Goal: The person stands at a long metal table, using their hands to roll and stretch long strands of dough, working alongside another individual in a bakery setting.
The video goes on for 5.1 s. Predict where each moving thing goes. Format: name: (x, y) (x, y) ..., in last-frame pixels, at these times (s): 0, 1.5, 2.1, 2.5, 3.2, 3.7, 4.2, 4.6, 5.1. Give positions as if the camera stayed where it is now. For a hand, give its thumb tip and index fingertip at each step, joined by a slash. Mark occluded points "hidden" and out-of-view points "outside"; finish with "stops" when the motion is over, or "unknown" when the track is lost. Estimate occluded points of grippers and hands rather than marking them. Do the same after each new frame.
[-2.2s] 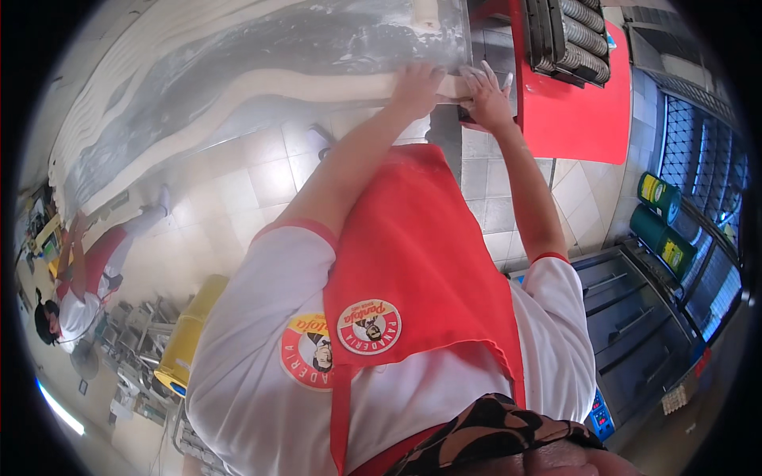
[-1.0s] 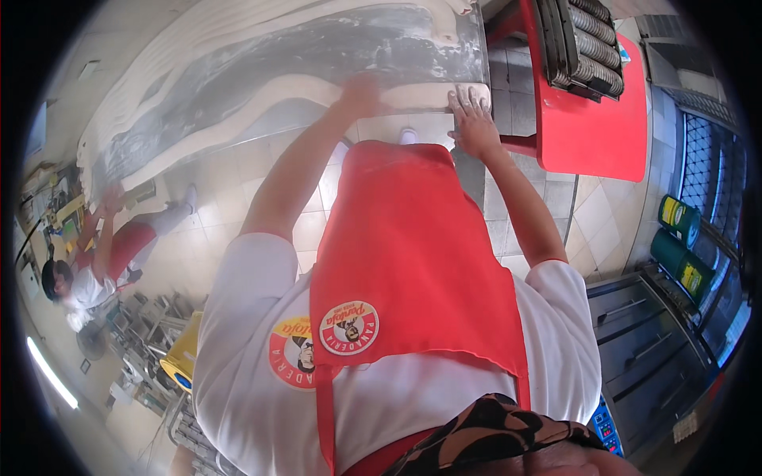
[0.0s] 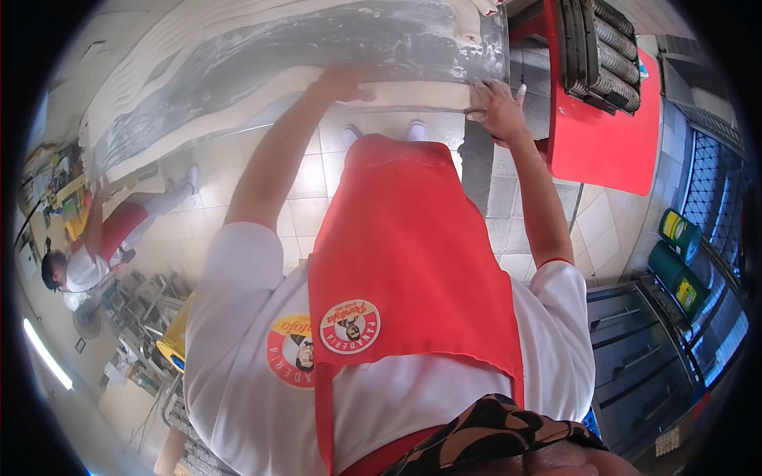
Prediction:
long dough strand: (292, 80) (262, 108) (287, 107) (304, 102) (262, 112) (250, 116) (248, 117) (242, 120) (221, 123)
left hand: (385, 99)/(378, 81) (322, 108)/(314, 77) (361, 112)/(347, 80) (415, 109)/(408, 78) (345, 111)/(333, 82) (330, 113)/(319, 87) (330, 112)/(322, 85) (300, 113)/(291, 90) (268, 110)/(263, 99)
right hand: (475, 113)/(476, 82) (391, 109)/(390, 78) (478, 109)/(486, 79) (444, 114)/(472, 86) unknown

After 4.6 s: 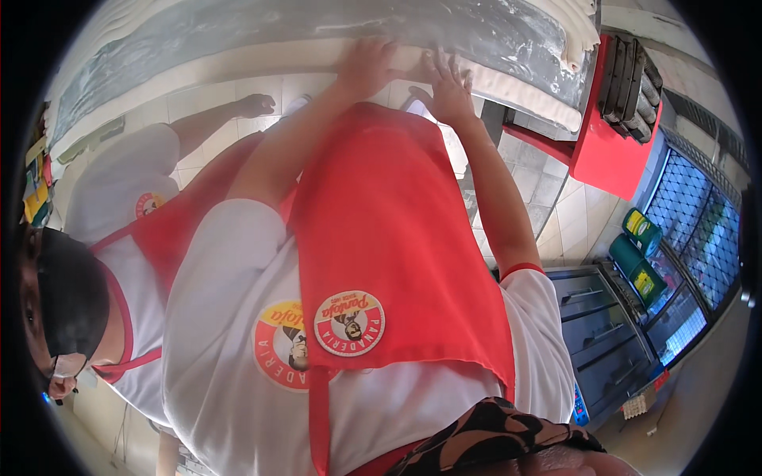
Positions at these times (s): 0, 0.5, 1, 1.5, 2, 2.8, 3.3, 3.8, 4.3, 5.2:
long dough strand: (316, 56) (276, 54) (305, 54) (343, 58) (320, 57) (264, 38) (271, 54) (281, 57) (275, 55) (226, 61)
left hand: (399, 70)/(397, 41) (355, 54)/(343, 39) (385, 70)/(379, 38) (458, 85)/(459, 55) (307, 69)/(288, 40) (277, 39)/(272, 18) (284, 54)/(283, 39) (304, 53)/(293, 38) (240, 58)/(246, 38) (214, 72)/(216, 56)
right hand: (411, 89)/(425, 53) (406, 85)/(410, 53) (416, 76)/(427, 45) (490, 97)/(500, 67) (411, 76)/(417, 43) (396, 75)/(432, 53) (378, 67)/(407, 46) (310, 81)/(337, 48) (307, 78)/(317, 48) (264, 78)/(282, 44)

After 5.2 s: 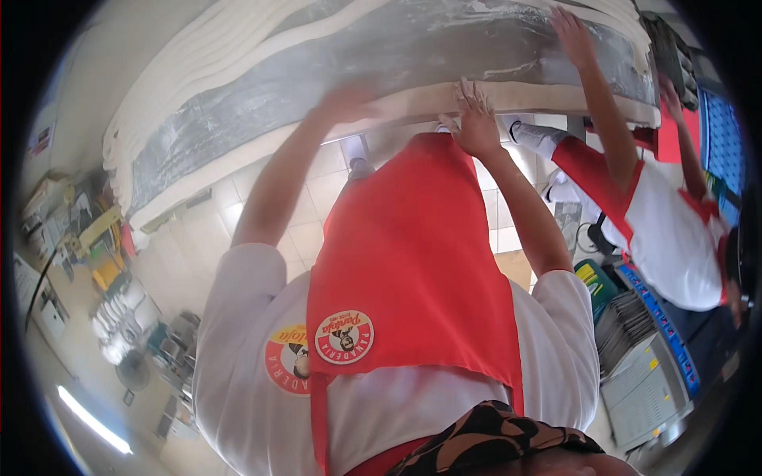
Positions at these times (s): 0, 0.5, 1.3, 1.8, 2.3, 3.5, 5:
long dough strand: (393, 105) (358, 112) (402, 109) (393, 109) (317, 130) (315, 127) (289, 137)
left hand: (384, 116)/(370, 100) (360, 110)/(353, 98) (396, 126)/(381, 92) (442, 117)/(434, 87) (246, 154)/(236, 139) (299, 142)/(290, 121) (274, 141)/(270, 130)
right hand: (443, 121)/(454, 87) (418, 130)/(440, 93) (452, 114)/(453, 85) (506, 110)/(505, 78) (353, 130)/(347, 101) (354, 130)/(345, 101) (319, 154)/(319, 117)

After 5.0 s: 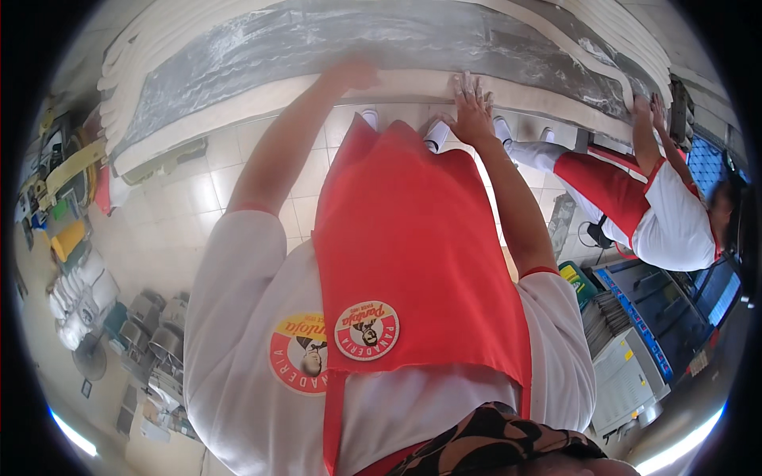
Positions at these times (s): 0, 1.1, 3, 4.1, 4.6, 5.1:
long dough strand: (405, 84) (401, 84) (322, 89) (375, 86) (315, 90) (282, 96)
left hand: (381, 83)/(369, 71) (321, 92)/(307, 72) (290, 97)/(287, 72) (368, 99)/(367, 68) (282, 107)/(276, 80) (250, 113)/(254, 87)
right hand: (439, 112)/(456, 76) (449, 103)/(465, 74) (320, 120)/(321, 82) (396, 97)/(392, 66) (330, 103)/(329, 72) (294, 110)/(294, 77)

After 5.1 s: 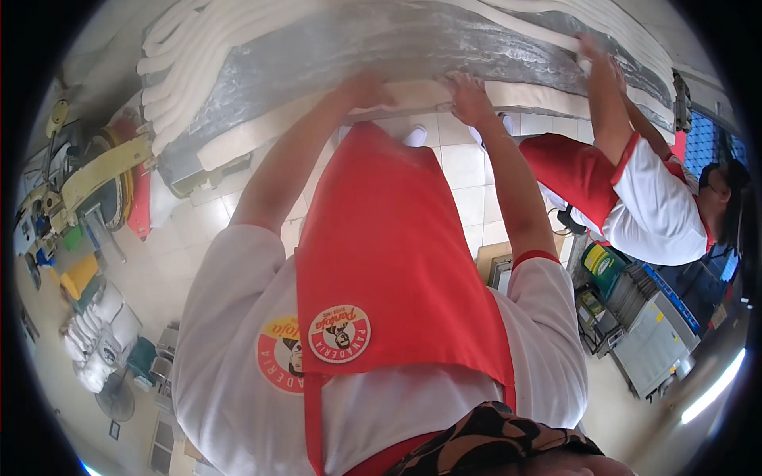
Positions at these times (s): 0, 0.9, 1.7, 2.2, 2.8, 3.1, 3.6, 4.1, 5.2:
long dough strand: (429, 94) (417, 96) (349, 106) (356, 105) (388, 99) (374, 101) (344, 104) (300, 115) (341, 106)
left hand: (398, 105)/(390, 80) (373, 115)/(362, 84) (286, 133)/(276, 103) (324, 127)/(313, 93) (347, 120)/(332, 88) (269, 139)/(249, 109) (284, 136)/(273, 105) (239, 150)/(226, 122) (259, 143)/(247, 115)
right hand: (439, 109)/(439, 77) (422, 109)/(424, 77) (370, 126)/(383, 88) (355, 126)/(378, 86) (398, 120)/(421, 89) (359, 126)/(365, 92) (310, 125)/(300, 93) (268, 135)/(258, 105) (338, 120)/(328, 87)

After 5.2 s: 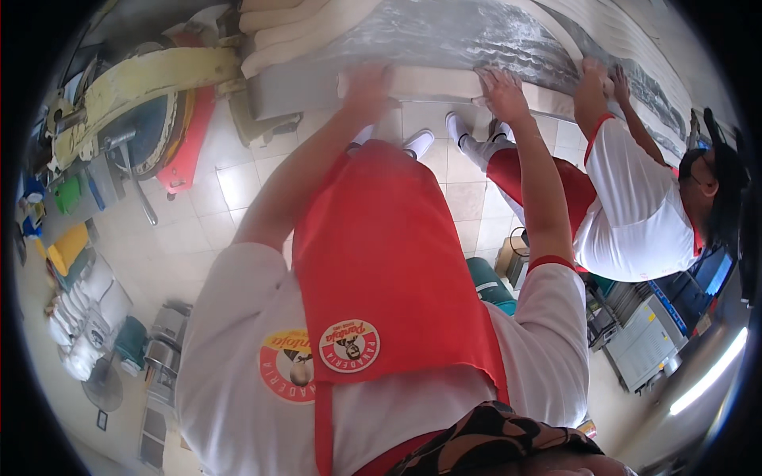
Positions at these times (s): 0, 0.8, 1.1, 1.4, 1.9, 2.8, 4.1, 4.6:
long dough strand: (512, 92) (484, 110) stops
long dough strand: hidden hidden hidden (644, 129) (644, 129) (644, 129) (644, 129) (675, 140)
left hand: (393, 98)/(389, 64) (359, 114)/(356, 79) (346, 125)/(345, 94) (383, 164)/(379, 138) (522, 271)/(535, 261) (610, 173)/(612, 159) (670, 146)/(671, 135) (677, 148)/(681, 136)
right hand: (478, 99)/(478, 66) (405, 124)/(404, 89) (461, 201)/(475, 186) (451, 303)/(448, 302) (493, 306)/(484, 303) (536, 286)/(529, 287) (662, 201)/(658, 201) (682, 143)/(681, 140)

